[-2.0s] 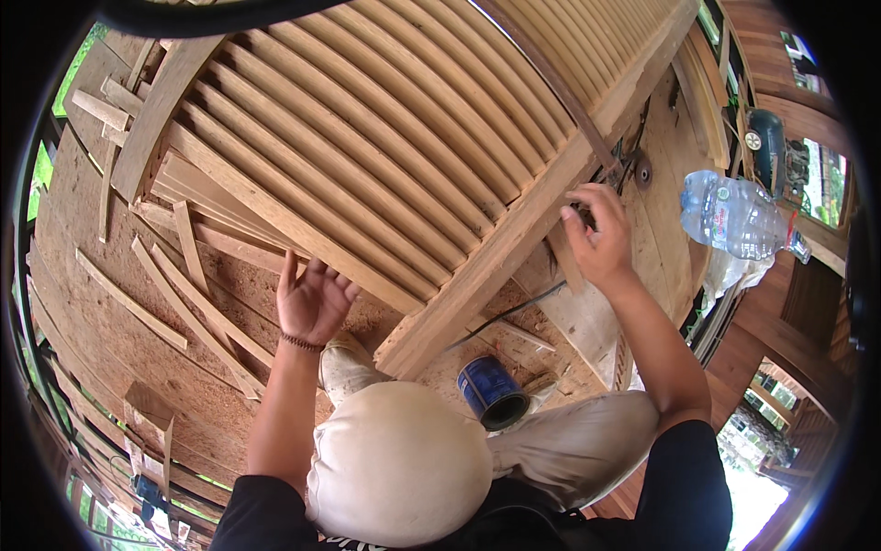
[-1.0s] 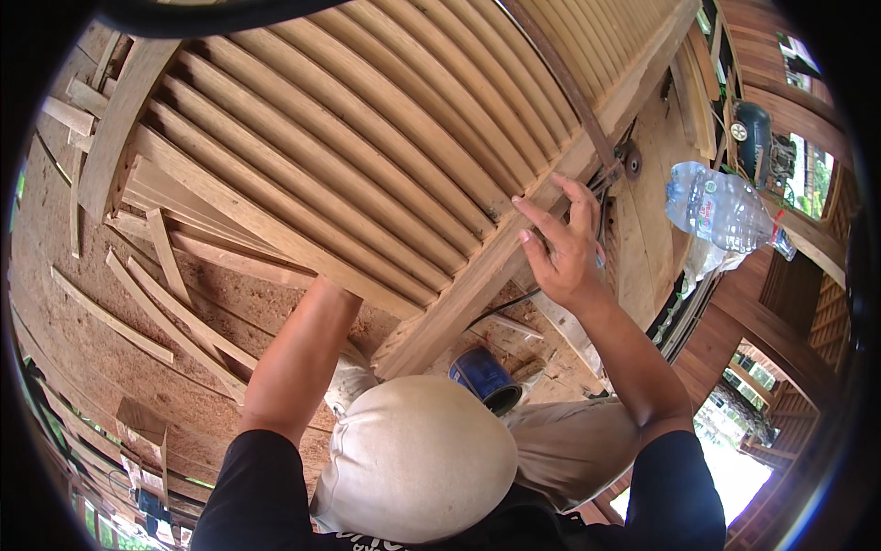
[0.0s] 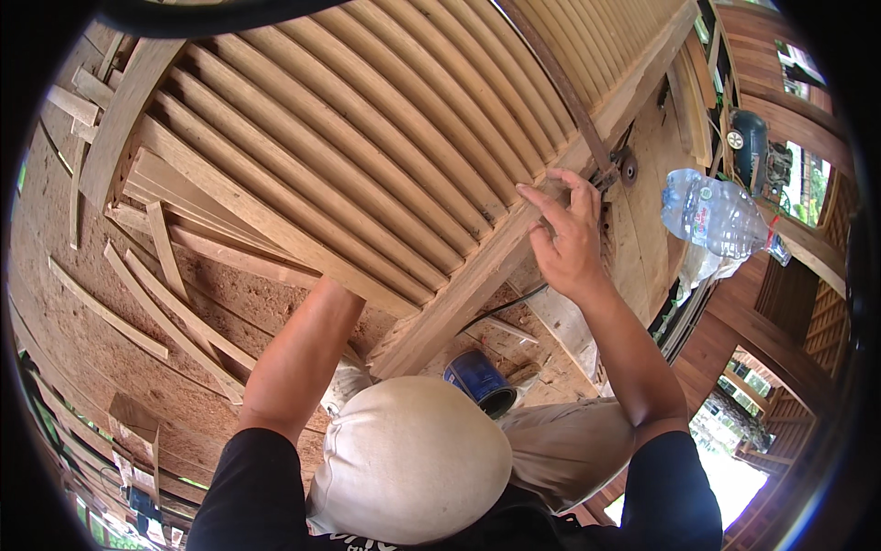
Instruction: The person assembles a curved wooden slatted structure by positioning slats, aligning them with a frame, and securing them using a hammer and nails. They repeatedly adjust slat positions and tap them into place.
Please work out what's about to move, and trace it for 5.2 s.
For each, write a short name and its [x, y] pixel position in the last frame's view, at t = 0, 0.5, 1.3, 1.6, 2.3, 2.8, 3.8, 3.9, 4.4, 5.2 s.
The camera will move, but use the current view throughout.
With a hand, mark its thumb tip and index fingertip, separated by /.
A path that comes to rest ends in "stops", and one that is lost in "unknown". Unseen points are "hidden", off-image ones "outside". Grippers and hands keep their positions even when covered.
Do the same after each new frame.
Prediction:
long metal bar clamp with red and black handle: [534, 48] [534, 48] [534, 48] [529, 43] [523, 30] [523, 30] [525, 24] [530, 30] stops
right hand: [543, 223]/[524, 190] [546, 216]/[539, 174] [578, 224]/[594, 209] [562, 229]/[574, 229] [589, 187]/[595, 182] [550, 148]/[555, 144] [558, 228]/[569, 228] stops

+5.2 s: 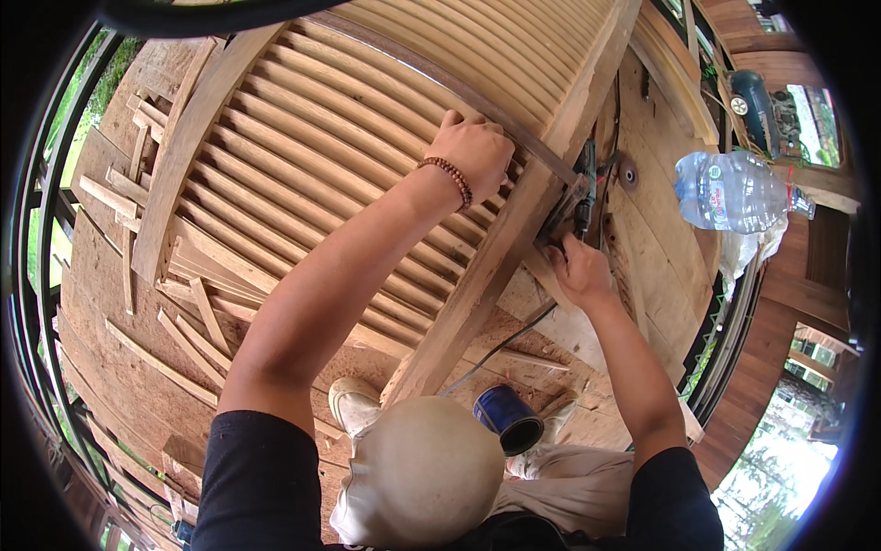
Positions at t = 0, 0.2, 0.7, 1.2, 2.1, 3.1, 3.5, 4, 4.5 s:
long metal bar clamp with red and black handle: [447, 83] [448, 83] [443, 80] [443, 81] [461, 91] [466, 92] [470, 93] [418, 62] [470, 92]
left hand: [496, 174]/[492, 168] [498, 173]/[493, 168] [499, 173]/[494, 168] [501, 174]/[496, 169] [374, 359]/[379, 342] [417, 376]/[407, 356] [418, 375]/[408, 356] [415, 373]/[404, 352] [396, 366]/[394, 352]

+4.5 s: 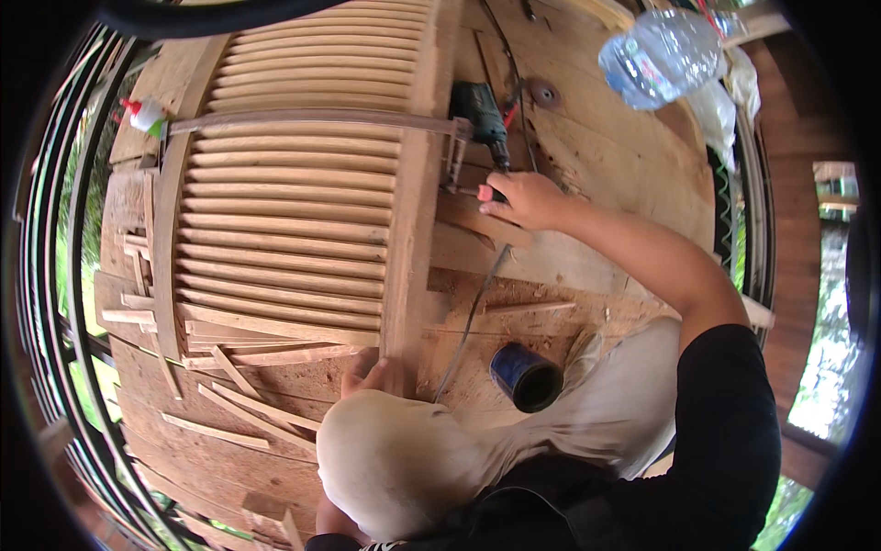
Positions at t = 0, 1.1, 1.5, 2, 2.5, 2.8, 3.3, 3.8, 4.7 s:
long metal bar clamp with red and black handle: [317, 117] [305, 128] [332, 100] [345, 99] [345, 97] [350, 96] [342, 97] [341, 98] [310, 112]
left hand: [384, 358]/[385, 348] [381, 341]/[382, 334] [405, 348]/[401, 347] [411, 350]/[404, 354] [412, 349]/[405, 348] [412, 348]/[404, 344] [411, 347]/[404, 342] [411, 348]/[404, 344] [385, 358]/[373, 352]
right hand: [484, 209]/[495, 193] [477, 221]/[480, 208] [500, 197]/[501, 184] [503, 198]/[505, 189] [491, 192]/[508, 184] [484, 199]/[515, 189] [480, 196]/[508, 184] [477, 200]/[515, 186] [478, 197]/[493, 189]

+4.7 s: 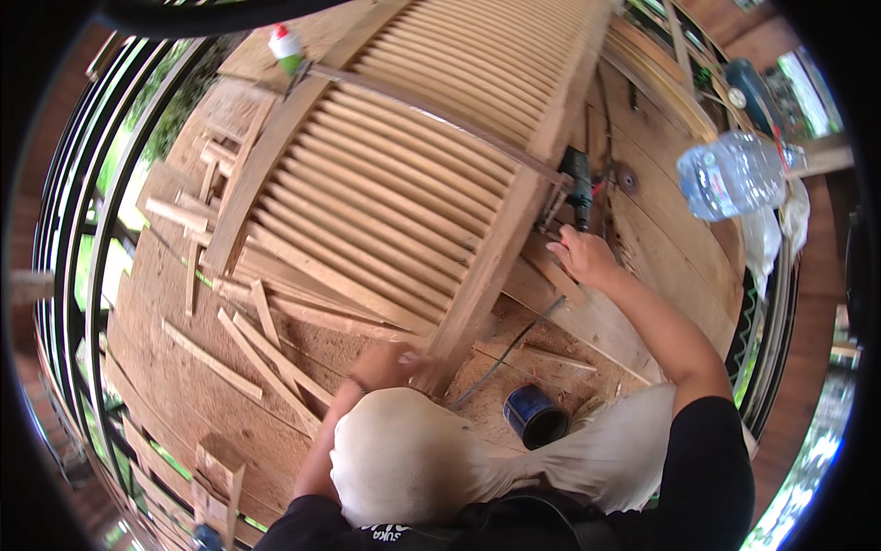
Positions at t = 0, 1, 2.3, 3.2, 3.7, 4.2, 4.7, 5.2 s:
long metal bar clamp with red and black handle: [440, 116] [443, 114] [422, 135] [413, 128] [412, 124] [374, 141] [359, 211] [364, 219]
left hand: [428, 353]/[414, 346] [496, 154]/[483, 140] [489, 179]/[477, 168] [509, 186]/[484, 173] [516, 191]/[487, 176] [495, 224]/[467, 214] [460, 270]/[436, 258] [458, 275]/[435, 262]
right hand: [555, 244]/[568, 243] [565, 254]/[570, 246] [577, 259]/[580, 247] [577, 256]/[582, 249] [574, 260]/[576, 252] [557, 294]/[560, 286] [543, 331]/[542, 318] [542, 341]/[543, 330]

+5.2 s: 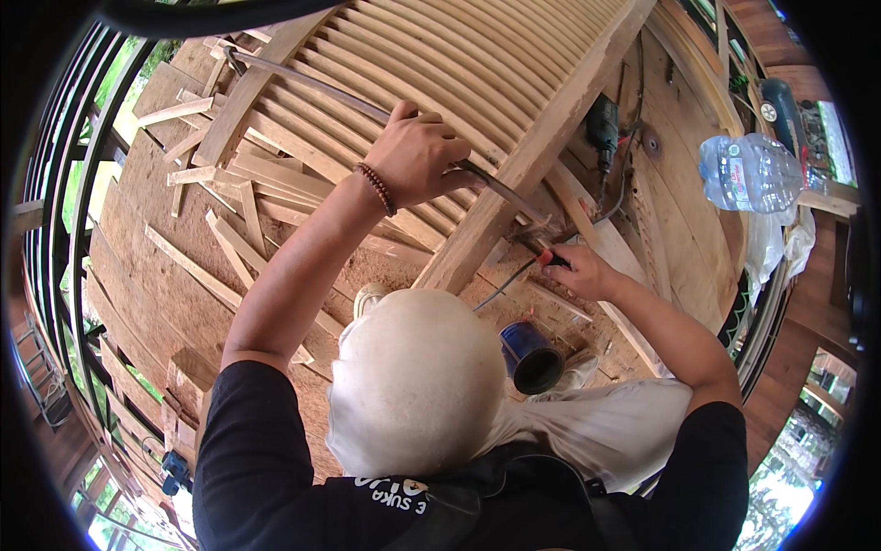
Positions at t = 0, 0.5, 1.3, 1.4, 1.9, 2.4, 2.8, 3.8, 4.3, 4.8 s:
long metal bar clamp with red and black handle: [379, 114] [378, 122] [376, 118] [377, 118] [393, 120] [395, 117] [401, 114] [400, 98] [413, 96] [386, 94]
left hand: [475, 183]/[452, 165] [469, 187]/[448, 169] [472, 185]/[452, 170] [473, 184]/[455, 169] [479, 186]/[457, 167] [480, 186]/[458, 166] [482, 184]/[462, 163] [471, 144]/[457, 120] [274, 164]/[274, 163] [258, 59]/[258, 76]
right hand: [546, 275]/[548, 264] [543, 277]/[546, 266] [539, 271]/[538, 260] [540, 272]/[539, 262] [530, 277]/[540, 266] [530, 278]/[538, 268] [528, 275]/[539, 265] [525, 269]/[539, 262] [535, 276]/[556, 270] [530, 274]/[553, 270]

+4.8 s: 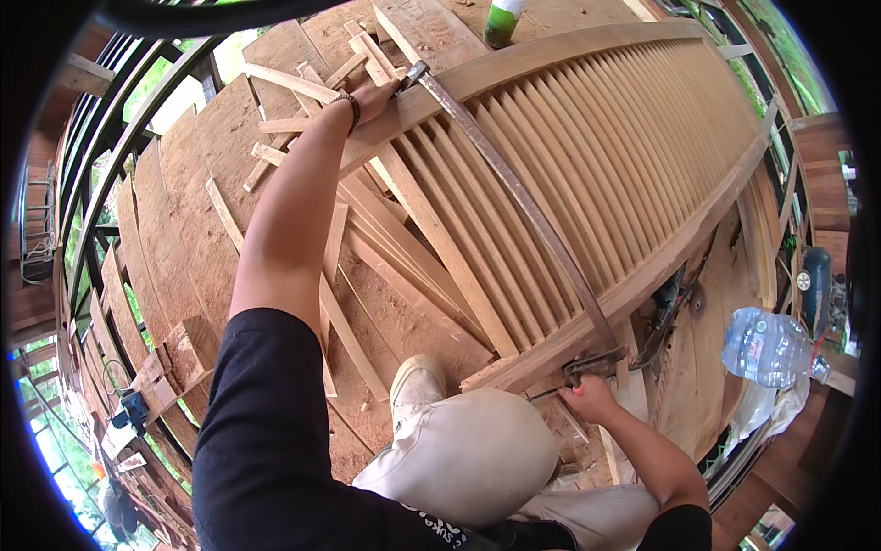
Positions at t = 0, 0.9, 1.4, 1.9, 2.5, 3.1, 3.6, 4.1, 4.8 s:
long metal bar clamp with red and black handle: [512, 186] [508, 201] [506, 212] [519, 201] [523, 207] [530, 213] [542, 226] [550, 228] [553, 232]
left hand: [401, 77]/[388, 91] [391, 76]/[379, 90] [382, 80]/[388, 84] [411, 82]/[399, 93] [404, 73]/[384, 77] [393, 72]/[374, 73] [396, 254]/[396, 241] [488, 334]/[492, 332] [510, 375]/[496, 375]

